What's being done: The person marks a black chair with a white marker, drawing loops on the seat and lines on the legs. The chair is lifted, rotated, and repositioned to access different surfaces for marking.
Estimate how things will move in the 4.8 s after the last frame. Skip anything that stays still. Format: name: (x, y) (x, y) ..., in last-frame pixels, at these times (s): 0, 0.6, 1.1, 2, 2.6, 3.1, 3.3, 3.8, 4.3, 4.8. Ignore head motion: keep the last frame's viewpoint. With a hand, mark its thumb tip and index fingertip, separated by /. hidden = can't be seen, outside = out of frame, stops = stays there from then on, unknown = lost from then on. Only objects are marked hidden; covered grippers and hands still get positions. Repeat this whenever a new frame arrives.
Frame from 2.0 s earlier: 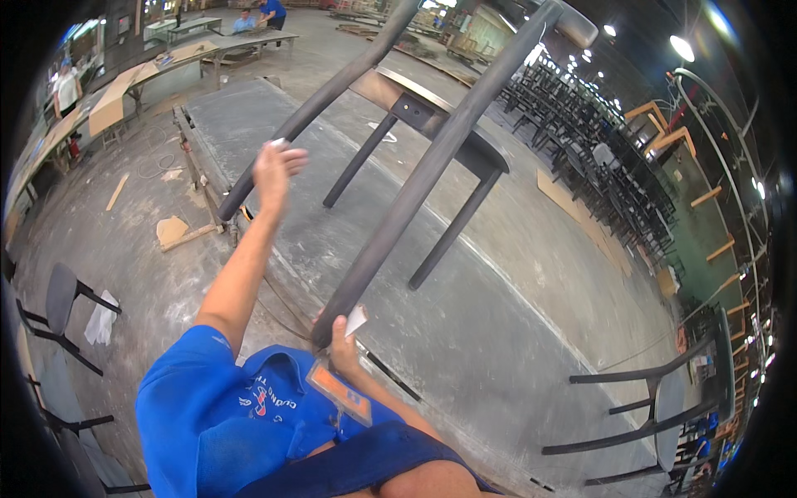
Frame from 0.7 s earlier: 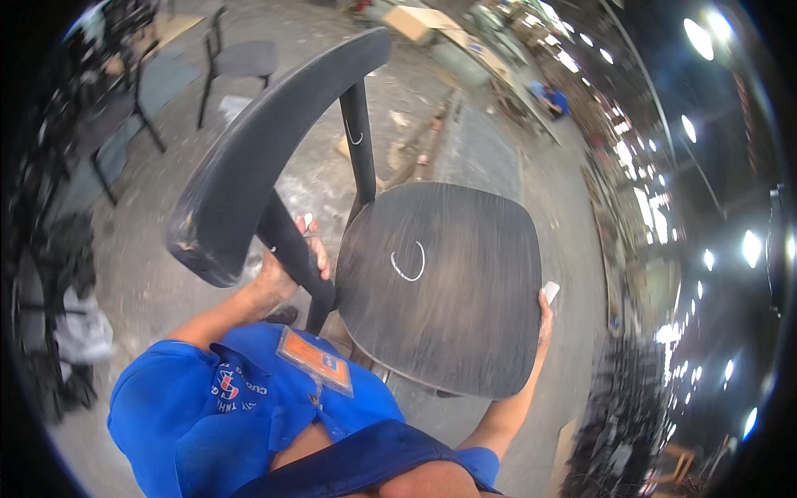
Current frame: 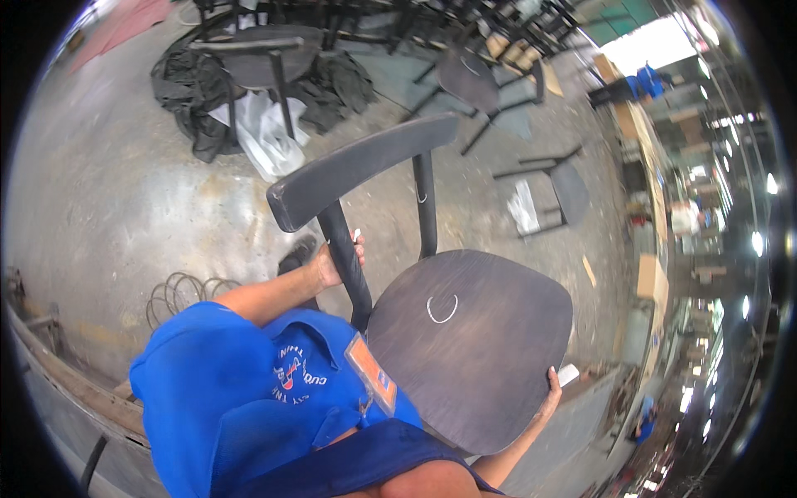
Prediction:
black wooden chair: (448, 324) (350, 175) (331, 200) stops
air blow gun with hose: hidden hidden hidden hidden hidden hidden hidden hidden (514, 477) (526, 440)
white chalk marker: (356, 235) hidden hidden hidden (303, 444) (384, 396) (357, 407) (245, 435) (225, 444) (302, 456)
folded white sandpaper: (568, 375) (429, 233) (388, 281) (246, 472) (309, 463) (394, 416) (366, 428) (236, 450) (210, 448) (287, 463)
left hand: (352, 234)/(360, 244) (272, 136)/(276, 141) (261, 204)/(270, 210) (180, 338)/(216, 360) (249, 361)/(297, 379) (313, 320)/(352, 340) (322, 316)/(350, 348) (280, 405)/(292, 437) (362, 454)/(383, 455) (514, 416)/(523, 409)
right hand: (551, 371)/(539, 369) (413, 234)/(416, 239) (375, 276)/(375, 278) (253, 459)/(251, 455) (307, 446)/(305, 445) (388, 399)/(385, 398) (362, 410)/(359, 410) (247, 438)/(244, 435) (225, 449)/(224, 443) (301, 459)/(298, 455)

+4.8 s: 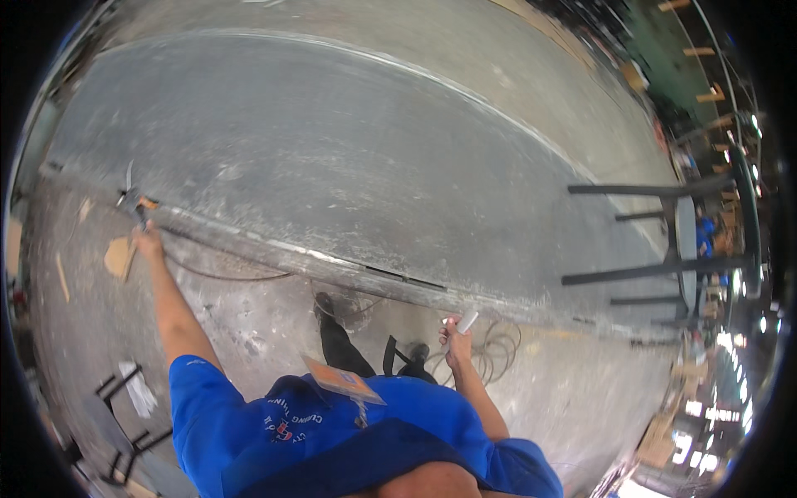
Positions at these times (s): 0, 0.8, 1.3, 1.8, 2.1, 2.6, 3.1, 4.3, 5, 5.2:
air blow gun with hose: (137, 202) (306, 372) outside outside outside (626, 434) (721, 283) (671, 391) (697, 366) (734, 318)
folded white sandpaper: (467, 321) hidden hidden hidden hidden (498, 400) hidden hidden (683, 333) (703, 273)
left hand: (153, 221)/(140, 226) (299, 259)/(288, 227) (558, 449)/(544, 438) outside (377, 483)/(359, 486) (548, 357)/(539, 332) (725, 297)/(713, 271) (622, 342)/(622, 326) (673, 341)/(676, 326) (722, 344)/(720, 324)
right hand: (449, 322)/(449, 320) (452, 339)/(451, 343) (470, 344)/(470, 349) (487, 360)/(486, 364) (490, 384)/(489, 388) (487, 402)/(487, 400) (477, 444)/(475, 445) (526, 396)/(523, 398) (679, 327)/(676, 323) (699, 278)/(702, 276)

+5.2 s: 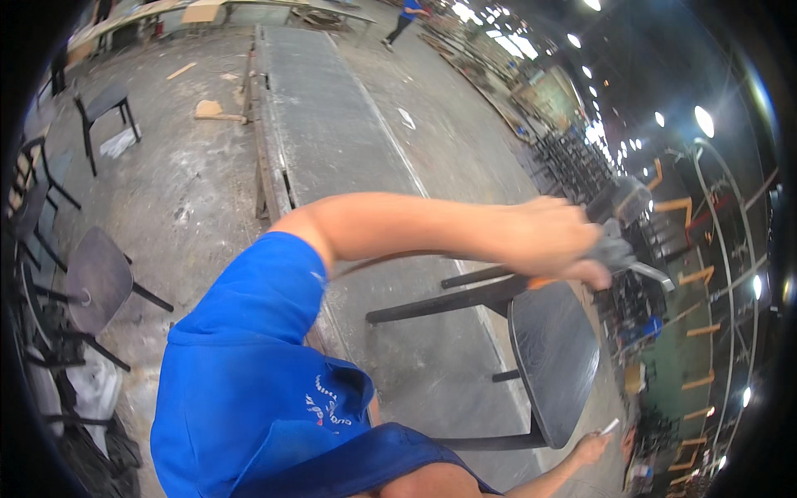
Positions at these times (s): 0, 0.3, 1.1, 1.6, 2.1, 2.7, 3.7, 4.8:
black wooden chair: (550, 349) (551, 338) (535, 364) (522, 360) (500, 390) (489, 404) (491, 379) (488, 378)
air blow gun with hose: (610, 253) (673, 216) (623, 155) (488, 170) (285, 403) (491, 329) (261, 419) (141, 256)
folded white sandpaper: (609, 427) (603, 414) (601, 427) (608, 404) (598, 429) (585, 443) (591, 420) (585, 415)
left hand: (593, 289)/(569, 252) (665, 232)/(655, 204) (621, 191)/(588, 153) (494, 278)/(441, 176) (288, 405)/(283, 362) (495, 342)/(462, 303) (267, 419)/(272, 403) (166, 333)/(116, 282)
right hand: (599, 431)/(606, 435) (595, 410)/(600, 411) (599, 421)/(607, 417) (596, 411)/(610, 409) (587, 441)/(601, 436) (574, 452)/(589, 449) (579, 433)/(595, 426) (574, 430)/(590, 425)

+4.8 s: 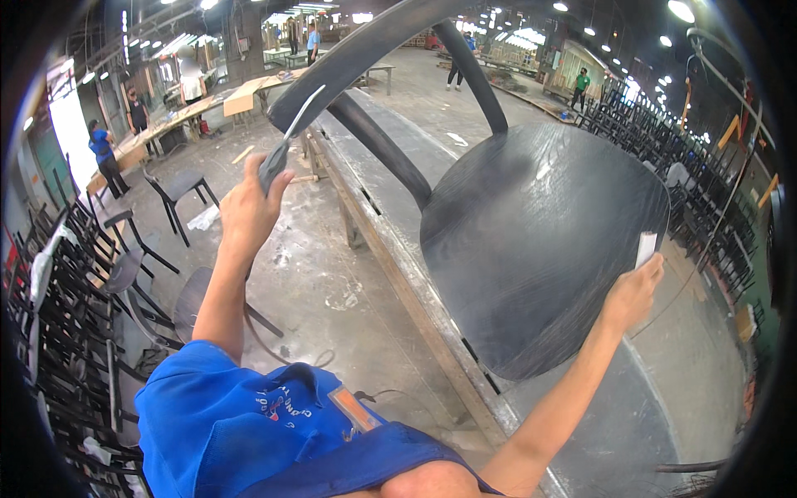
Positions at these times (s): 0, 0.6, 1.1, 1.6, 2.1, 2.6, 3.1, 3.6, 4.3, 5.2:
black wooden chair: (536, 237) (538, 235) (542, 227) (548, 233) (543, 243) (539, 229) (519, 229) (505, 238) (515, 227) (501, 229)
air blow gun with hose: (274, 162) (339, 108) (348, 310) (368, 250) (369, 210) (372, 205) (369, 197) stops
folded white sandpaper: (646, 248) (645, 240) (651, 233) (662, 240) (674, 262) (659, 256) (644, 263) (628, 252) (645, 256) (637, 245)
left hand: (290, 171)/(264, 156) (360, 128)/(328, 115) (352, 322)/(352, 306) (372, 272)/(368, 276) (373, 217)/(364, 223) (374, 219)/(368, 212) (459, 223)/(475, 201) (563, 190)/(567, 154) (594, 217)/(604, 188) (549, 257)/(576, 204)
right hand: (645, 270)/(657, 258) (642, 261)/(653, 252) (647, 244)/(656, 244) (652, 245)/(663, 247) (663, 256)/(679, 251) (650, 252)/(660, 254) (636, 259)/(644, 260) (619, 267)/(637, 252) (635, 247)/(645, 256) (626, 244)/(636, 249)

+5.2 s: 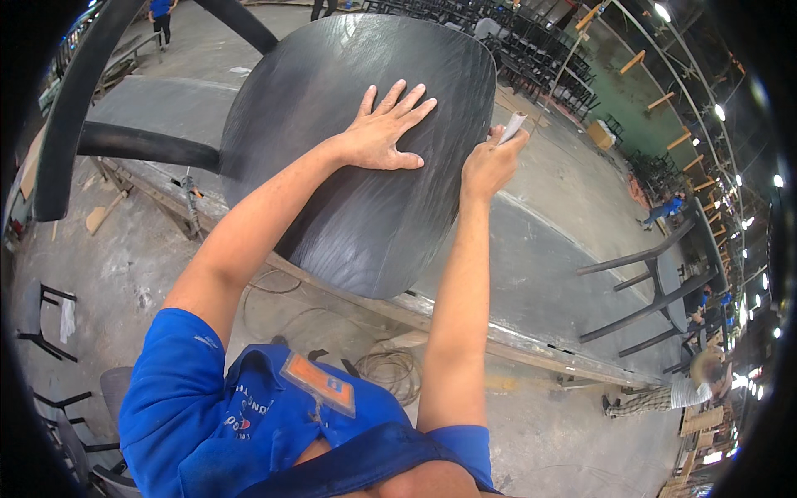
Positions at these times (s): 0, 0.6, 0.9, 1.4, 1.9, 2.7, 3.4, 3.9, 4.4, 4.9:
black wooden chair: (349, 156) (350, 153) (341, 145) (341, 145) (340, 143) (337, 152) (331, 146) (332, 146) (322, 149) (318, 142)
white chalk marker: hidden hidden hidden (443, 113) (384, 147) (340, 274) (385, 168) (249, 212) (238, 126) (236, 119)
folded white sandpaper: (512, 127) (511, 116) (464, 114) (459, 127) (485, 106) (476, 98) (472, 97) (475, 99) (480, 134) (479, 68)
left hand: (419, 166)/(430, 102) (394, 229)/(421, 163) (392, 212)/(412, 151) (435, 118)/(447, 107) (386, 152)/(392, 140) (336, 286)/(340, 277) (389, 193)/(386, 187) (250, 221)/(252, 207) (233, 128)/(244, 123) (234, 121)/(241, 117)
right hand: (500, 128)/(512, 130) (500, 125)/(517, 116) (470, 123)/(472, 100) (444, 115)/(450, 104) (478, 117)/(492, 94) (466, 102)/(484, 96) (461, 101)/(479, 97) (461, 100)/(473, 106) (458, 121)/(463, 120) (447, 67)/(461, 76)

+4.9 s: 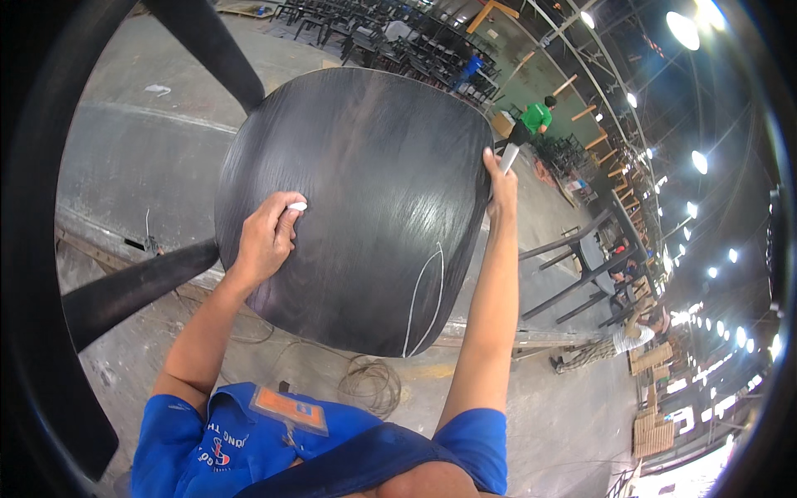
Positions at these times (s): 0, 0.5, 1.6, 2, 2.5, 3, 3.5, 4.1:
black wooden chair: (349, 212) (342, 199) (335, 202) (335, 207) (333, 204) (329, 206) stops
white chalk marker: (298, 205) (292, 176) (456, 134) (462, 127) (447, 124) (464, 92) (469, 105) (449, 109)
folded white sandpaper: (508, 157) (500, 153) (474, 218) (478, 224) stops
left hand: (297, 209)/(302, 203) (290, 182)/(297, 173) (453, 137)/(469, 121) (456, 131)/(472, 112) (440, 123)/(458, 109) (465, 100)/(466, 90) (471, 111)/(468, 105) (448, 115)/(446, 106)
right hand: (485, 154)/(486, 156) (475, 146)/(474, 156) (469, 209)/(453, 228) (472, 212)/(455, 224) (469, 215)/(454, 236) stops

